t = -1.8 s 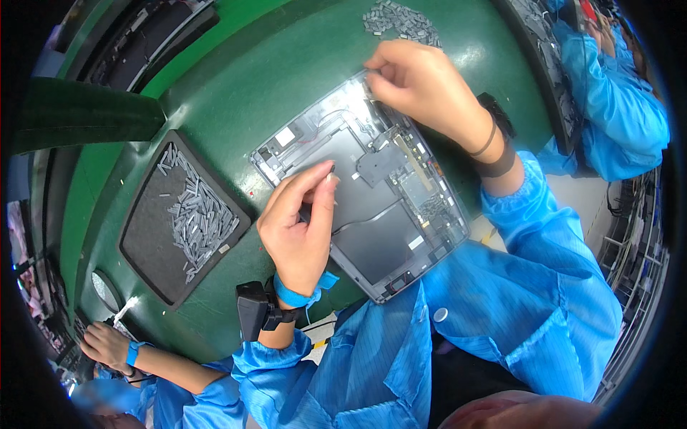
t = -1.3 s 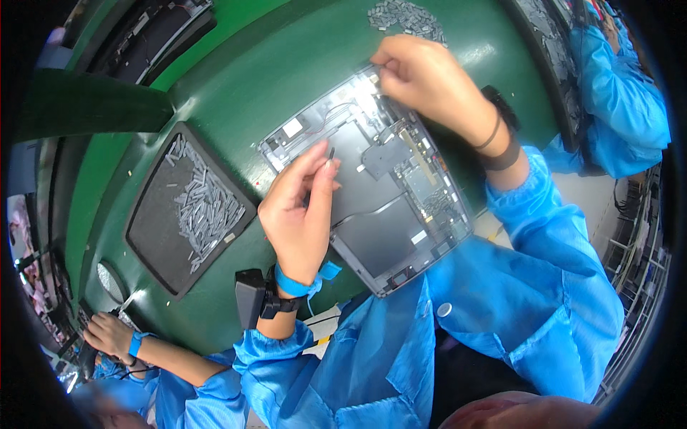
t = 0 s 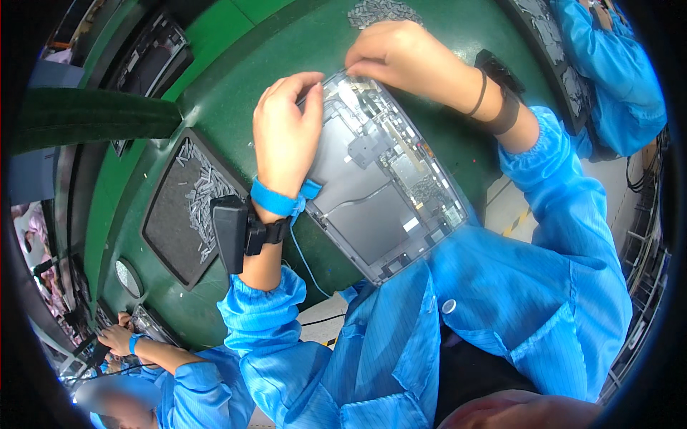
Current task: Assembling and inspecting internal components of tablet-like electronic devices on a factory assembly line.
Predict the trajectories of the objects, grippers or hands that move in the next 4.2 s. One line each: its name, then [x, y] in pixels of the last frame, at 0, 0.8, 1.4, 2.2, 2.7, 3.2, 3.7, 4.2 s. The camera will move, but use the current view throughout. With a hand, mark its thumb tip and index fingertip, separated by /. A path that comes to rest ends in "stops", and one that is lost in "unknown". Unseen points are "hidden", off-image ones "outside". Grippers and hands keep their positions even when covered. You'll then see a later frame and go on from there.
flat gray cover plate: [368, 148] [368, 148] [368, 148] [363, 111] [349, 85] stops
left hand: [316, 85]/[315, 77] [331, 82]/[328, 75] [333, 95]/[329, 83] [352, 94]/[355, 86] [330, 83]/[332, 70] [328, 79]/[329, 73] [325, 84]/[325, 71] [308, 216]/[291, 186]
right hand: [355, 70]/[351, 62] [351, 74]/[355, 66] [364, 46]/[366, 39] [398, 118]/[377, 110] [384, 104]/[372, 94] [384, 99]/[368, 89] [381, 102]/[356, 89] [421, 153]/[409, 101]

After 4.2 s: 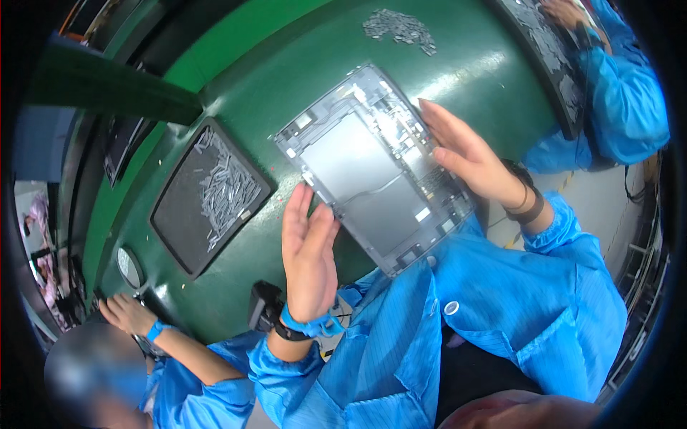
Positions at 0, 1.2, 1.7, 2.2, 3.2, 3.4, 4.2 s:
open gray tablet chassis: [372, 172] outside outside stops
open gray tablet chassis: hidden outside outside outside [390, 143] [379, 183] [386, 177]
left hand: [323, 210]/[307, 183] [355, 124]/[362, 114] [352, 135]/[361, 125] [357, 138]/[364, 128] [346, 184]/[337, 140] [341, 220]/[338, 179] [222, 207]/[219, 198]
right hand: [437, 154]/[426, 105] outside outside outside [490, 309]/[463, 301] [476, 186]/[464, 169] [434, 48]/[435, 42]

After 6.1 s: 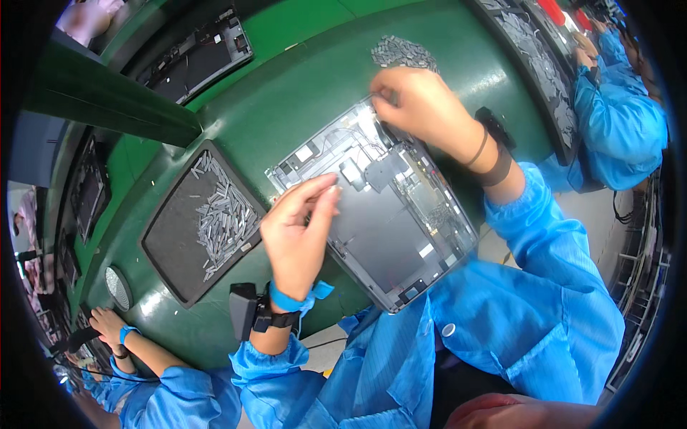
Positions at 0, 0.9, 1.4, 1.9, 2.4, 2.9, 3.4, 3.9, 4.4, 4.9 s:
thin gray plastic strip: [338, 182] [335, 172] [333, 173] [349, 166] [371, 97] [363, 105] hidden hidden hidden hidden
left hand: [332, 193]/[330, 176] [332, 185]/[329, 168] [331, 185]/[326, 168] [344, 182]/[311, 148] [325, 139]/[325, 129] [353, 111]/[350, 102] [353, 111]/[352, 103] [351, 115]/[350, 103] [384, 178]/[375, 152] [384, 182]/[377, 166]
right hand: [384, 99]/[381, 92] [387, 98]/[383, 88] [386, 103]/[376, 94] [370, 166]/[360, 153] [390, 84]/[384, 85] [387, 107]/[388, 102] [372, 104]/[375, 98] [379, 105]/[381, 100] stops

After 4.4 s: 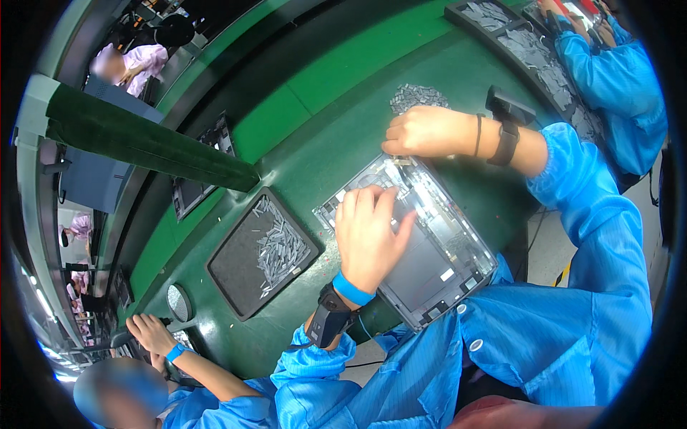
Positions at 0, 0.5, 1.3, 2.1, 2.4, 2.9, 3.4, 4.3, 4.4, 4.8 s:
open gray tablet chassis: [408, 238] [408, 238] [408, 238] [408, 238] [408, 238] [404, 235] [403, 232] [363, 131] [347, 103] [326, 63]
flat gray cover plate: [401, 210] [401, 213] [395, 162] [397, 163] [389, 162] [394, 158] [394, 158] [394, 158] [394, 158] hidden
left hand: [407, 212]/[396, 192] [407, 216]/[399, 203] [377, 155]/[376, 145] [376, 162]/[382, 148] [364, 179]/[360, 151] [366, 286]/[350, 254] [367, 257]/[363, 235] [346, 178]/[335, 156] [361, 185]/[352, 162] [391, 242]/[397, 226]
right hand: [404, 152]/[403, 146] [404, 152]/[400, 146] [426, 177]/[413, 166] [418, 174]/[411, 168] [406, 177]/[399, 161] [402, 169]/[407, 143] [418, 153]/[417, 134] [453, 136]/[438, 116] [422, 87]/[410, 74] [372, 29]/[370, 32]

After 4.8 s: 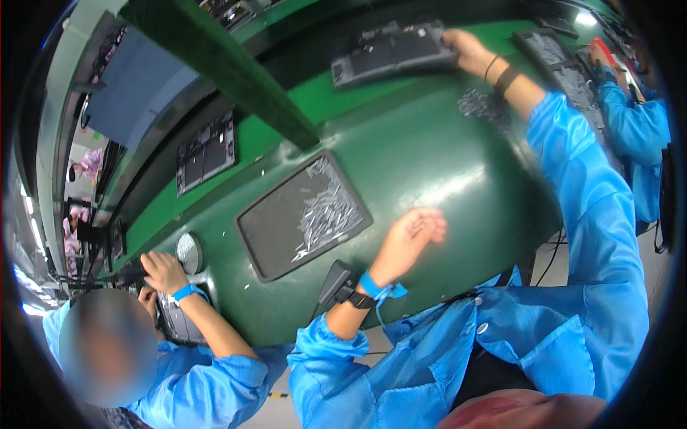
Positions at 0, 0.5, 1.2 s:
open gray tablet chassis: [393, 54] [371, 64] [371, 64]
right hand: [439, 34]/[437, 36] [455, 19]/[452, 22] [491, 91]/[486, 85]

